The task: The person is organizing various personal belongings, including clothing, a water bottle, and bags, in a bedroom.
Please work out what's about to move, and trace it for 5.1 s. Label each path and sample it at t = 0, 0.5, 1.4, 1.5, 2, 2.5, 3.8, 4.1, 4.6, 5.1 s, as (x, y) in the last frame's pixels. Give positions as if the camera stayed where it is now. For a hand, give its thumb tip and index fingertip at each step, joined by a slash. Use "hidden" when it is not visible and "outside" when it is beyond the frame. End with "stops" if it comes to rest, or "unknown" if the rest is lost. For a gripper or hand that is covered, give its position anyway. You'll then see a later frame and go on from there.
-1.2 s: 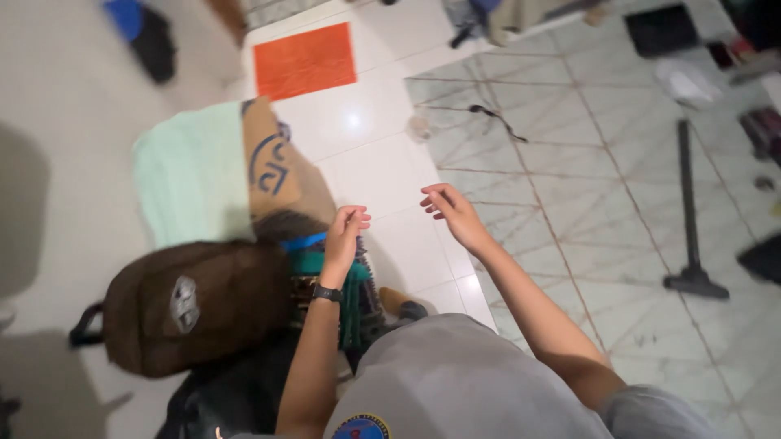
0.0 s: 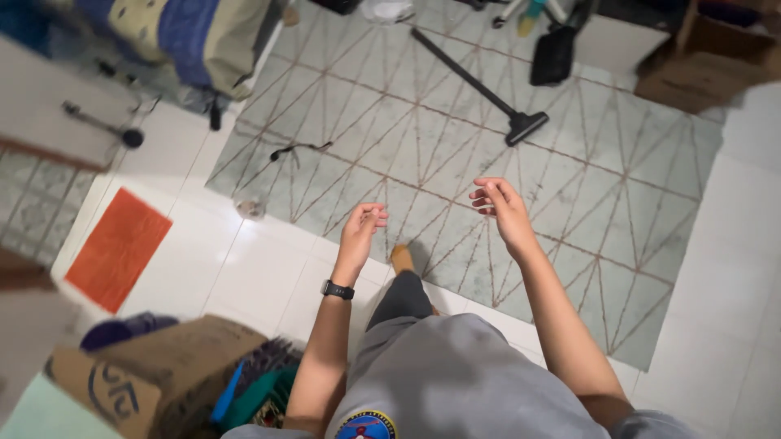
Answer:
left hand: (375, 211)/(381, 207) (399, 124)/(406, 126) (449, 9)/(453, 19) outside outside outside outside outside outside outside
right hand: (490, 184)/(477, 184) (510, 111)/(497, 113) outside/(547, 5) outside outside outside outside outside outside outside

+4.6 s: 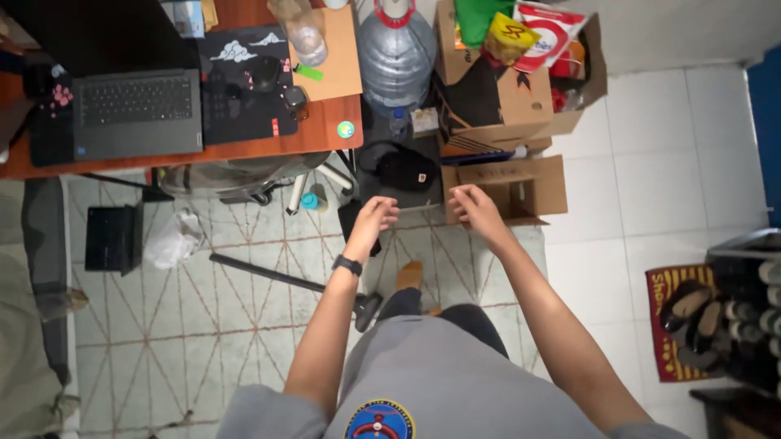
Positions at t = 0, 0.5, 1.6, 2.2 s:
left hand: (387, 201)/(394, 203) (396, 190)/(402, 191) (268, 143)/(277, 141) (252, 103)/(234, 101)
right hand: (459, 192)/(452, 194) (456, 155)/(453, 158) (284, 107)/(284, 108) (268, 113)/(267, 92)

